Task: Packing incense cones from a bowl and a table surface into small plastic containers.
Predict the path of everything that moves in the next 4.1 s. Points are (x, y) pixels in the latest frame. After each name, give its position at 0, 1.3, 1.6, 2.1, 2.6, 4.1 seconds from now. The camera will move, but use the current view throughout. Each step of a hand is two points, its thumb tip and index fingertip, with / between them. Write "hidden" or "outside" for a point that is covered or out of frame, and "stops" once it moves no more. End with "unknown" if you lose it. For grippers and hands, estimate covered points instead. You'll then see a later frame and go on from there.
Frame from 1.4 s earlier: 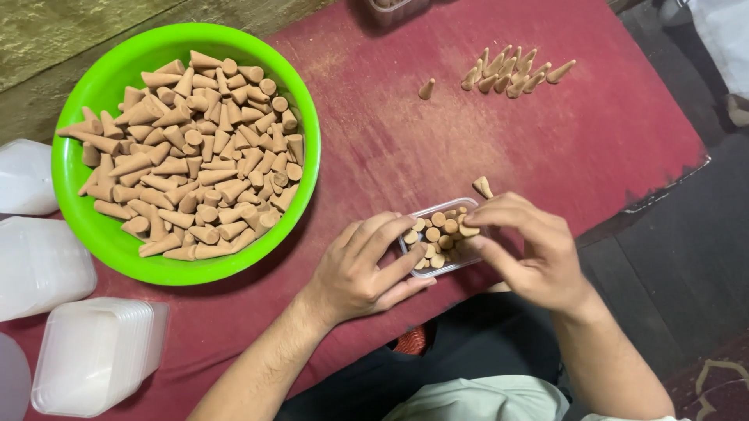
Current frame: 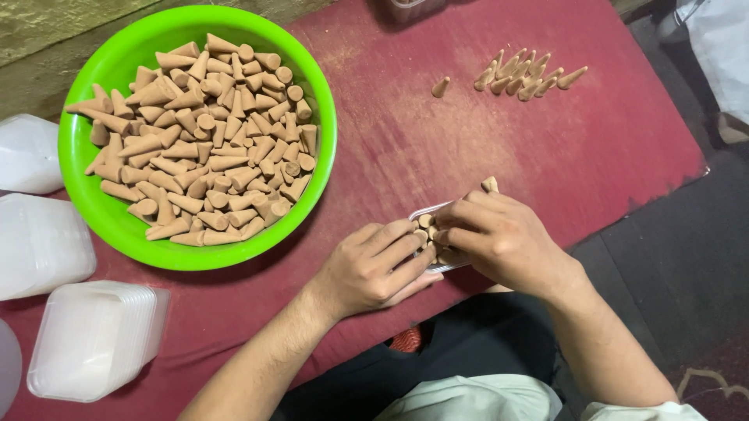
tan incense cone: (490, 185) (510, 192) (482, 241) (475, 250) (468, 244) hidden
left hand: (436, 266)/(432, 252) (437, 270)/(431, 248) (439, 270)/(433, 248) (437, 270)/(432, 249) (437, 270)/(435, 248) (458, 287)/(457, 225)
right hand: (455, 223)/(447, 241) (503, 203)/(509, 197) (479, 253)/(481, 248) (474, 253)/(480, 245) (460, 262)/(473, 254) (527, 102)/(534, 101)

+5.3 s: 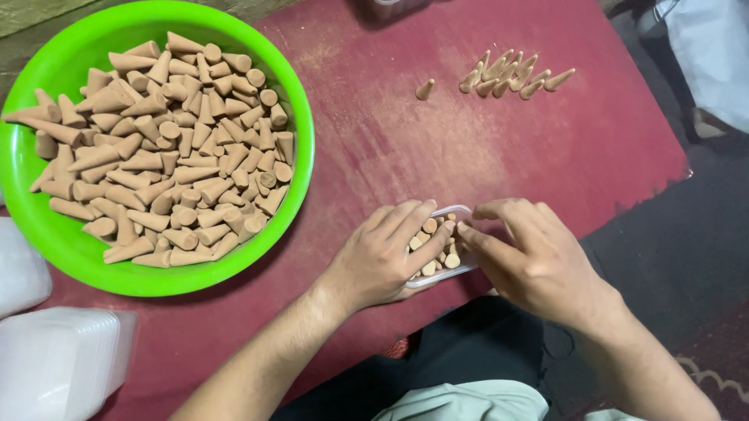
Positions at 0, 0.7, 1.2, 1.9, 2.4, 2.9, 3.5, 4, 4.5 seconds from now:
small clear plastic container of incense cones: (435, 244) (433, 251) (433, 252) (433, 250) (432, 251) (426, 251) (435, 254) (442, 254) (443, 259)
tan incense cone: (531, 88) (531, 88) (531, 88) (527, 136) (467, 249) hidden hidden hidden hidden
left hand: (438, 259)/(447, 226) (425, 267)/(435, 211) (412, 256)/(432, 208) (425, 264)/(433, 217) (442, 299)/(447, 238) (440, 297)/(444, 230) (440, 287)/(442, 218) (421, 258)/(434, 206) (406, 247)/(418, 201)
right hand: (466, 242)/(464, 225) (463, 231)/(468, 205) (463, 219)/(466, 189) (530, 134)/(533, 125) (499, 253)/(483, 254) (468, 252)/(468, 243) (471, 271)/(473, 252) (456, 277)/(454, 261) (459, 268)/(479, 224)

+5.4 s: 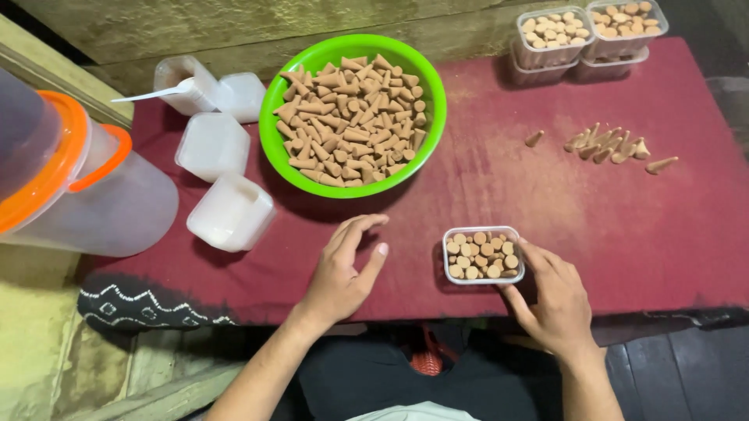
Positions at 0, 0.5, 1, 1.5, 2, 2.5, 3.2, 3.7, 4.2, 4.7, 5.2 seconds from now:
tan incense cone: (534, 139) (534, 139) (534, 139) (534, 139) (534, 139) hidden hidden (488, 212) (444, 213) (410, 213) hidden
tan incense cone: (573, 143) (573, 143) (573, 143) (573, 143) (573, 143) (573, 143) (573, 143) (517, 217) (501, 242) (490, 234) hidden
left hand: (381, 246)/(385, 221) (369, 273)/(360, 247) (374, 270)/(358, 237) (370, 267)/(358, 252) (384, 255)/(371, 232) (546, 145)/(557, 117) (573, 144)/(576, 143) (518, 208)/(531, 202) (493, 233)/(504, 221) (428, 209)/(435, 194) (437, 229)/(438, 207)
right hand: (505, 284)/(520, 241) (515, 279)/(533, 219) (521, 259)/(532, 244) (527, 264)/(551, 231) (521, 255)/(523, 232) (525, 251)/(526, 230) (530, 248)/(532, 226) (544, 254)/(557, 256) (506, 247)/(518, 236) (491, 229)/(487, 233) (489, 233)/(477, 236)

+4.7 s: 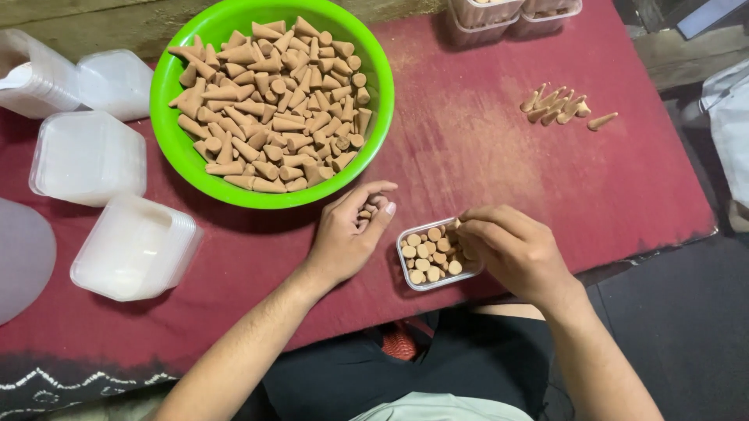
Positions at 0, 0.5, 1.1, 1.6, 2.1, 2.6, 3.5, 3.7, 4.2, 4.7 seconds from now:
left hand: (390, 207)/(395, 189) (406, 231)/(403, 204) (425, 293)/(415, 228) (426, 298)/(421, 221) (429, 294)/(420, 223) (429, 293)/(422, 224) (428, 294)/(422, 222) (428, 294)/(421, 223) (424, 303)/(421, 224) (427, 306)/(420, 211)
right hand: (464, 222)/(461, 227) (463, 226)/(451, 232) (464, 236)/(447, 228) (445, 262)/(447, 235) (452, 259)/(448, 241) (461, 254)/(450, 243) (443, 262)/(436, 231) (434, 289)/(424, 246) (426, 310)/(412, 275) (462, 310)/(452, 259)

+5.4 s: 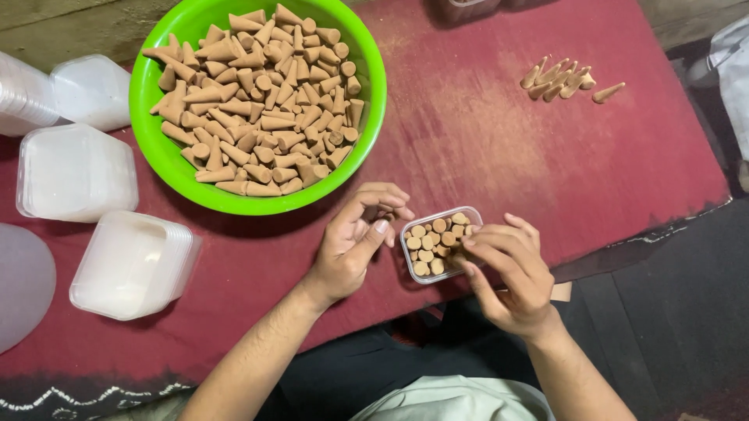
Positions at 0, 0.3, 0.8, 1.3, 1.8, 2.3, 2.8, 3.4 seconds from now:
small clear plastic container of incense cones: (441, 244) (441, 244) (441, 244) (445, 242) (448, 239) (447, 240) (453, 236) (456, 238)
tan incense cone: (384, 216) hidden hidden hidden hidden (497, 240) (509, 263) (529, 236)
left hand: (384, 219)/(400, 202) (391, 225)/(400, 202) (395, 247)/(402, 210) (444, 281)/(443, 244) (446, 267)/(446, 241) (447, 260)/(449, 246) (449, 265)/(445, 237) (443, 264)/(439, 234)
right hand: (462, 263)/(465, 244) (430, 257)/(432, 237) (414, 260)/(417, 243) (524, 254)/(514, 251) (450, 265)/(457, 229) (449, 263)/(455, 231) (469, 257)/(463, 259) (514, 229)/(517, 211)

